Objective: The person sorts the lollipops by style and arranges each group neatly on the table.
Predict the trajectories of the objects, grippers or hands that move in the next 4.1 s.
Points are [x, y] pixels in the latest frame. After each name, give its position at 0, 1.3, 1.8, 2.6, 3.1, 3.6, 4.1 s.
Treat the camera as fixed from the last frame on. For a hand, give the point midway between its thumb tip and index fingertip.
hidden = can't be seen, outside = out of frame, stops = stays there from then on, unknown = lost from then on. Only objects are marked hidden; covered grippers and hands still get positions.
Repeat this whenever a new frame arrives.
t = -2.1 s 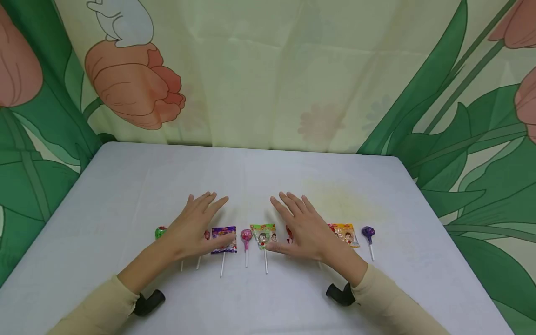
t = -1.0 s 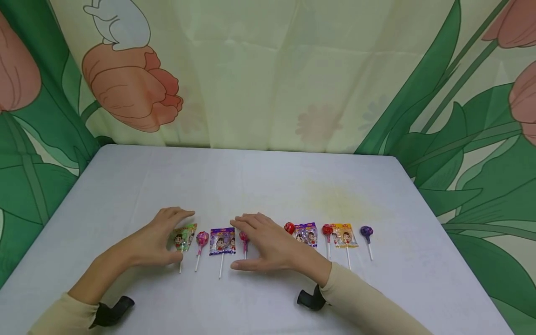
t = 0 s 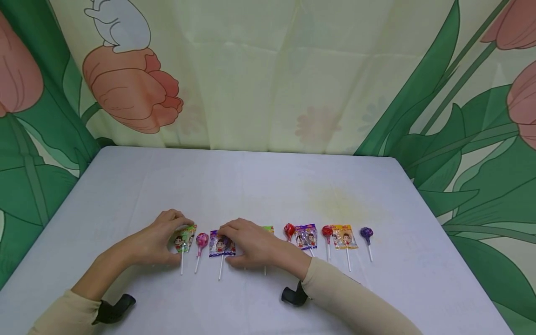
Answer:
lollipop in green packet: [184, 239] [186, 219] [190, 203] [192, 196] stops
left hand: [191, 244] [191, 222] [194, 206] [196, 198] stops

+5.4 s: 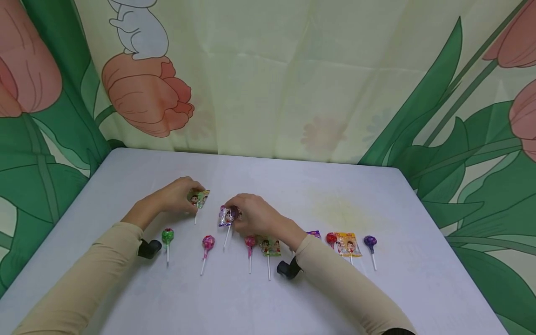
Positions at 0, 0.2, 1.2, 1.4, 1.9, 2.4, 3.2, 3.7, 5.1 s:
lollipop in purple packet: [229, 216] [228, 212] [223, 201] stops
right hand: [233, 216] [231, 212] [225, 200] [225, 200] [225, 202] [225, 203] [232, 211] [240, 219] [269, 241]

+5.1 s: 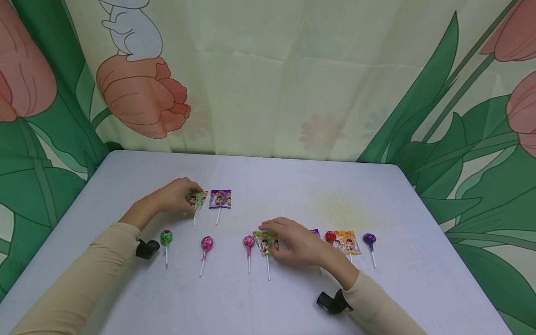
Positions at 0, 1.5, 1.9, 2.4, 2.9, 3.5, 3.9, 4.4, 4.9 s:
lollipop in green packet: [266, 243] [267, 244] [268, 243] [267, 242] [268, 240] [268, 238] [267, 228] [262, 214] [254, 204]
right hand: [267, 240] [267, 248] [268, 246] [268, 245] [268, 242] [267, 241] [269, 229] [263, 216] [255, 206]

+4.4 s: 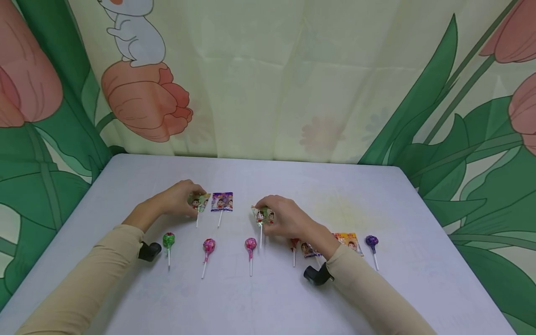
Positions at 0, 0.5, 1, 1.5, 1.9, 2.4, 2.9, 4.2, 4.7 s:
lollipop in green packet: [263, 216] [255, 206] [249, 203] stops
right hand: [264, 218] [257, 208] [250, 205] [248, 202] [246, 203] [246, 205] [247, 206] [260, 216] [265, 219]

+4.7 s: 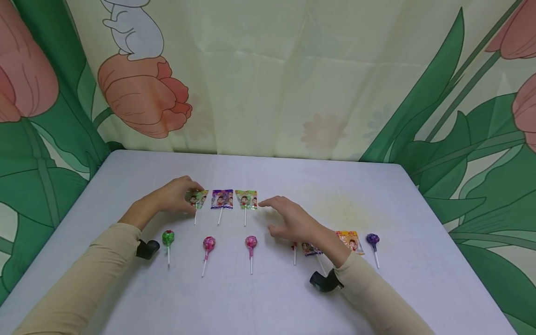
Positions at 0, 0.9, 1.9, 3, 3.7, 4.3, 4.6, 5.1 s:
right hand: [266, 217] [278, 225] [294, 226] [315, 239] stops

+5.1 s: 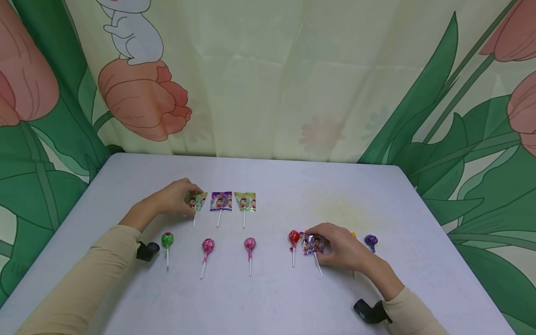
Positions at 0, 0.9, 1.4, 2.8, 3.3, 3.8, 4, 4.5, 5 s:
lollipop in purple packet: [312, 244] [310, 230] [302, 223] [283, 210] [277, 207] [272, 204] stops
right hand: [314, 245] [313, 232] [305, 226] [286, 212] [280, 209] [275, 205] stops

